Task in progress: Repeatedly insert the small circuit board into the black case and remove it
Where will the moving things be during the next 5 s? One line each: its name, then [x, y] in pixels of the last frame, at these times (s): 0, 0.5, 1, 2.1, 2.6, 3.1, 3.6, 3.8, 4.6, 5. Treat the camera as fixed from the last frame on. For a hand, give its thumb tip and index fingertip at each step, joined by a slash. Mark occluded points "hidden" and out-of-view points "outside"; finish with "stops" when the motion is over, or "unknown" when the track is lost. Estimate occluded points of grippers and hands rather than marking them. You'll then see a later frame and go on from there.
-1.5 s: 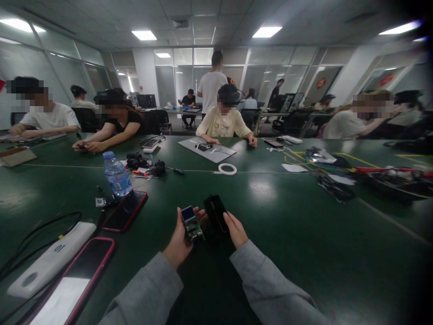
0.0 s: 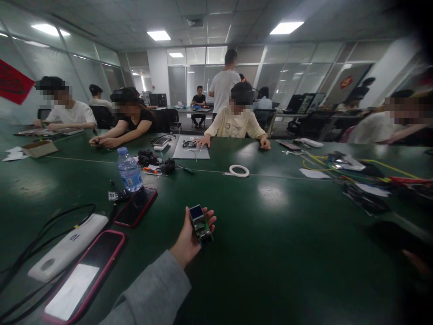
small green circuit board with screen: [200, 223] [201, 224] [206, 224] [210, 237] [210, 237] [212, 237] [215, 234] [213, 235] [209, 219] [223, 216]
left hand: [190, 208]/[205, 209] [191, 208]/[205, 209] [193, 208]/[208, 211] [207, 212]/[221, 229] [208, 211]/[221, 228] [207, 211]/[222, 227] [210, 214]/[223, 226] [210, 214]/[222, 226] [200, 208]/[214, 212] [201, 209]/[216, 204]

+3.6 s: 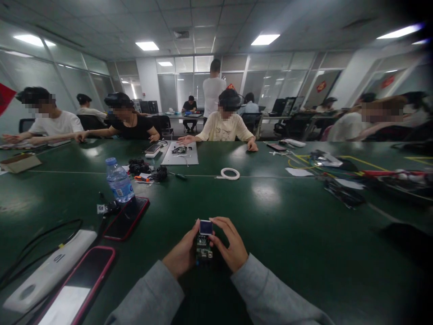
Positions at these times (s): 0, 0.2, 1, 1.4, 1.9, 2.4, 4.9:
small green circuit board with screen: [205, 240] [203, 241] [199, 226] [212, 221] [227, 221] [216, 229] hidden
left hand: [200, 220]/[213, 231] [199, 220]/[212, 231] [190, 215]/[204, 218] [189, 216]/[204, 209] [201, 224]/[207, 214] [209, 231]/[206, 218] [206, 231]/[209, 224]
right hand: [213, 235]/[210, 221] [212, 236]/[210, 221] [204, 245]/[201, 228] [213, 233]/[217, 218] [222, 227]/[225, 221] [212, 239]/[214, 230] unknown

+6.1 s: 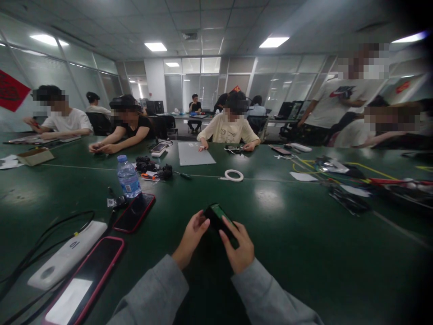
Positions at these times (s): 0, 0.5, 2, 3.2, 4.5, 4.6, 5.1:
small green circuit board with screen: [221, 215] [208, 223] [213, 222] [201, 225] [211, 220] stops
black plastic case: [221, 224] [209, 228] [216, 227] [203, 228] [213, 222] [214, 221] [214, 219]
left hand: [208, 221]/[206, 212] [208, 225]/[204, 215] [212, 228]/[204, 210] [188, 211]/[207, 210] [206, 221]/[209, 215] [211, 227]/[209, 215] [210, 224]/[208, 214]
right hand: [226, 232]/[227, 218] [212, 238]/[217, 222] [219, 229]/[224, 219] [199, 247]/[211, 224] [212, 231]/[220, 224] [214, 229]/[221, 222] [218, 223]/[221, 219]

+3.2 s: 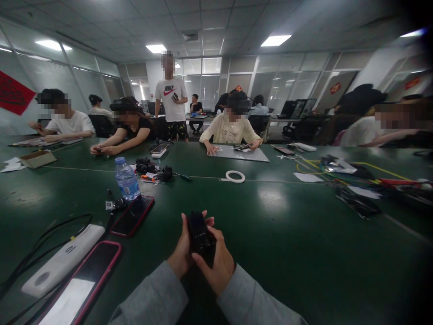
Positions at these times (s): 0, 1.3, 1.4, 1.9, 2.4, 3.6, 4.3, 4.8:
small green circuit board with screen: [199, 230] [210, 225] [211, 223] [211, 221] [210, 222] [211, 223] [211, 224] [201, 231]
black plastic case: [200, 235] [210, 228] [211, 227] [211, 225] [210, 225] [211, 227] [211, 228] [201, 235]
left hand: [186, 215]/[206, 213] [204, 225]/[208, 219] [210, 232]/[208, 219] [208, 229]/[207, 218] [208, 229]/[207, 218] [210, 230]/[208, 219] [210, 231]/[207, 220] [189, 217]/[208, 221]
right hand: [197, 253]/[210, 229] [211, 236]/[219, 228] [212, 234]/[221, 227] [217, 228]/[220, 223] [217, 228]/[220, 225] [217, 229]/[218, 222] [218, 228]/[219, 225] [209, 233]/[212, 231]

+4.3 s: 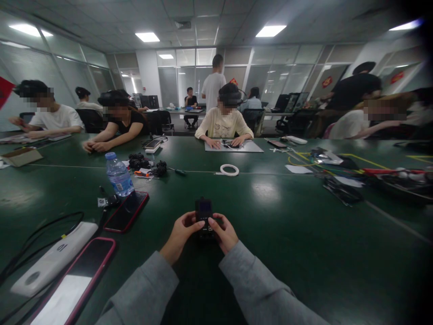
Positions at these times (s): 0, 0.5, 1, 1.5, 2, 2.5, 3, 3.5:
small green circuit board with screen: [204, 216] [194, 223] [192, 220] [193, 217] [193, 219] [191, 221] [189, 223] [188, 223]
black plastic case: [204, 219] [191, 228] [188, 227] [188, 222] [186, 227] [191, 226] [206, 217] [210, 216]
left hand: [203, 223]/[200, 212] [182, 210]/[202, 213] [179, 209]/[200, 215] [181, 209]/[204, 217] [180, 210]/[202, 216] [177, 211]/[196, 212] [177, 209]/[193, 207] [178, 209]/[194, 207]
right hand: [211, 220]/[213, 216] [202, 225]/[205, 222] [193, 243]/[199, 222] [185, 247]/[193, 219] [189, 242]/[201, 216] [196, 238]/[203, 216] [214, 218]/[214, 211] [218, 214]/[215, 206]

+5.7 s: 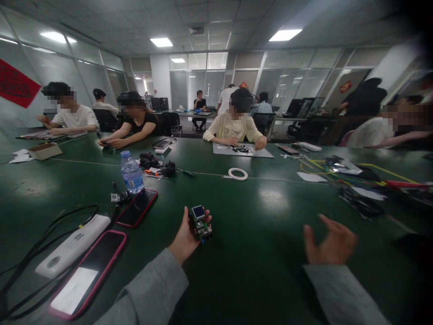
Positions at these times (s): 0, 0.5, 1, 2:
right hand: [291, 228]/[302, 215] [210, 235]/[214, 218] [216, 232]/[216, 219] [216, 231]/[214, 217]

